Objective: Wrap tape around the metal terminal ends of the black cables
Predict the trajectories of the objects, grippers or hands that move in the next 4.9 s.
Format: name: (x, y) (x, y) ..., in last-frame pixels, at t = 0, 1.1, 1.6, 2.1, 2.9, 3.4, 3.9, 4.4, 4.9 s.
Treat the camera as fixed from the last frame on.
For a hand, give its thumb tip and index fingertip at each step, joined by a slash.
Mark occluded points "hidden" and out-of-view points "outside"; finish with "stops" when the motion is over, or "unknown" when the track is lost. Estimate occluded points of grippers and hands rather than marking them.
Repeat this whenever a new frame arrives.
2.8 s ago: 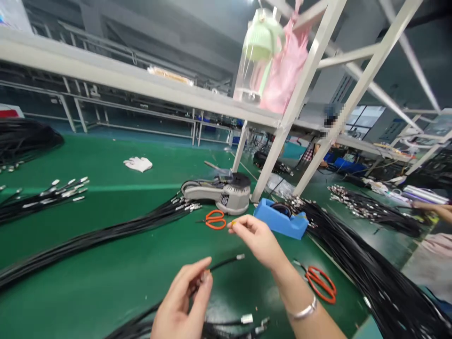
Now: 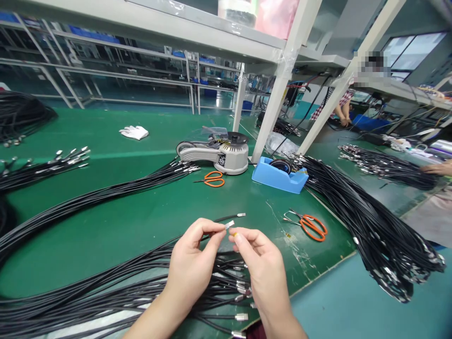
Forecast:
small piece of yellow tape: (234, 235) (230, 233) (227, 232) (224, 232) (222, 232) (221, 229) stops
left hand: (223, 231)/(224, 232) (216, 238)/(229, 234) (214, 238)/(227, 232) (213, 238)/(225, 227) (214, 238)/(224, 236) (210, 239)/(222, 236) (209, 237)/(222, 233) (209, 238)/(220, 232) (210, 236)/(218, 223)
right hand: (237, 236)/(233, 234) (237, 232)/(225, 233) (233, 230)/(223, 233) (229, 230)/(221, 233) (226, 234)/(223, 237) (225, 229)/(220, 235) (223, 230)/(218, 237) (222, 231)/(217, 236) (222, 228)/(217, 233)

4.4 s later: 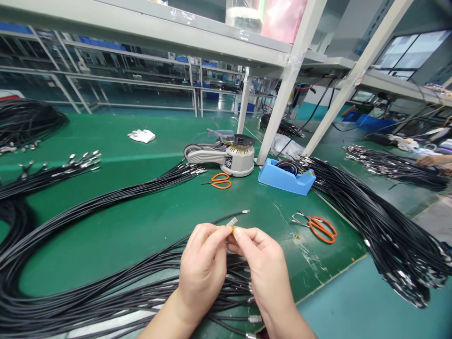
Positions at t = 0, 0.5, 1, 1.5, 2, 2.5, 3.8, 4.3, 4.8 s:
small piece of yellow tape: (233, 228) (232, 228) (232, 225) (232, 225) (231, 226) (231, 224) (229, 227) (235, 239) (252, 243)
black cable with metal terminals: (231, 224) (231, 222) (231, 224) (230, 224) (230, 224) (231, 223) (229, 226) (234, 240) (249, 243)
left hand: (222, 238)/(234, 232) (223, 236)/(232, 224) (227, 231)/(231, 232) (225, 232)/(230, 231) (229, 228)/(228, 236) (232, 226)/(230, 238) (230, 230)/(226, 249) (237, 241)/(231, 259) (243, 246)/(250, 245)
right hand: (236, 231)/(230, 237) (236, 228)/(230, 233) (238, 230)/(234, 229) (233, 233)/(238, 226) (238, 229)/(234, 233) (237, 227)/(234, 231) (233, 230)/(232, 232) (241, 240)/(238, 237) (261, 246)/(259, 241)

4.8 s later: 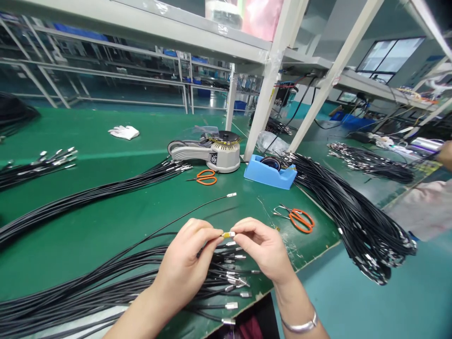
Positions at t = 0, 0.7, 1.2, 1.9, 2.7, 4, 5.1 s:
small piece of yellow tape: (226, 235) (225, 230) (224, 226) (225, 222) (225, 219) hidden (221, 224)
black cable with metal terminals: (223, 235) (231, 232) (221, 227) (225, 224) (223, 221) (219, 224) (219, 225)
left hand: (218, 239)/(225, 237) (216, 240)/(233, 231) (220, 235)/(224, 226) (217, 236)/(229, 225) (221, 231)/(224, 227) (217, 232)/(223, 225) (215, 228)/(221, 230)
right hand: (235, 238)/(233, 234) (236, 235)/(233, 232) (231, 224)/(227, 220) (229, 222)/(226, 219) (231, 216)/(227, 213) (225, 224)/(228, 220) (237, 225)/(234, 218)

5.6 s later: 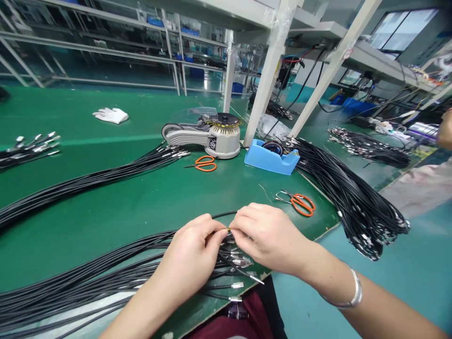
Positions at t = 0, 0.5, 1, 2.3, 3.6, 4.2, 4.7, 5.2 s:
small piece of yellow tape: (229, 231) (234, 239) hidden (236, 243) stops
left hand: (223, 230)/(229, 240) (228, 235)/(230, 250) (228, 239)/(220, 257) (228, 241)/(229, 251) (230, 238)/(232, 247) stops
right hand: (236, 229)/(233, 236) (242, 235)/(239, 242) (234, 239)/(239, 246) (240, 240)/(238, 246) (240, 245)/(237, 246) (242, 244)/(237, 246) (244, 243)/(237, 245) (242, 246)/(239, 249)

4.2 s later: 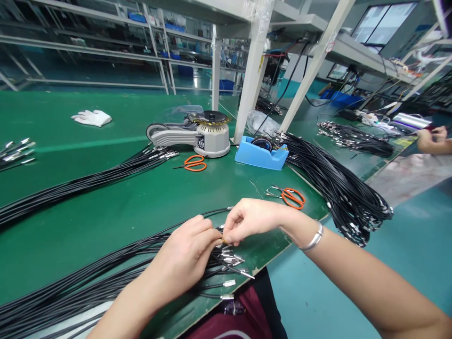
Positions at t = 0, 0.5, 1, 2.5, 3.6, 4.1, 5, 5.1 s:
small piece of yellow tape: (224, 242) (225, 240) (225, 242) (214, 218) (215, 217) (221, 225) (232, 239) (232, 239)
black cable with metal terminals: (221, 234) (221, 233) (223, 233) (213, 219) (213, 218) (220, 214) (223, 241) (223, 241)
left hand: (219, 238)/(222, 245) (217, 237)/(220, 245) (218, 239)/(221, 245) (215, 223)/(218, 220) (212, 223)/(219, 221) (208, 226)/(220, 219) (206, 212)/(208, 212) (199, 217)/(201, 217)
right hand: (229, 243)/(226, 245) (233, 242)/(226, 244) (230, 245)/(228, 248) (216, 210)/(219, 217) (222, 212)/(220, 213) (223, 213)/(222, 217) (238, 221)/(225, 220) (243, 221)/(232, 225)

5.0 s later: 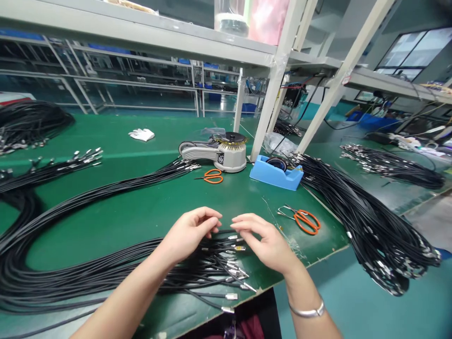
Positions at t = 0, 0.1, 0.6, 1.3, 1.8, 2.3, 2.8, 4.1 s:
small piece of yellow tape: (239, 249) (239, 249) (238, 237) (238, 230) (238, 231) (241, 234) (241, 237) hidden
black cable with metal terminals: (232, 249) (232, 249) (227, 240) (234, 232) (235, 232) (238, 234) (239, 234) (228, 223)
left hand: (219, 218)/(221, 219) (213, 222)/(215, 223) (216, 242)/(219, 248) (235, 233)/(234, 242) (236, 235)/(233, 244) (238, 236)/(237, 246) (240, 236)/(237, 252) (225, 230)/(223, 234)
right hand: (247, 232)/(235, 229) (252, 234)/(241, 235) (244, 237)/(241, 237) (242, 228)/(245, 234) (241, 228)/(244, 234) (245, 232)/(246, 236) (245, 236)/(243, 241) (274, 237)/(269, 235)

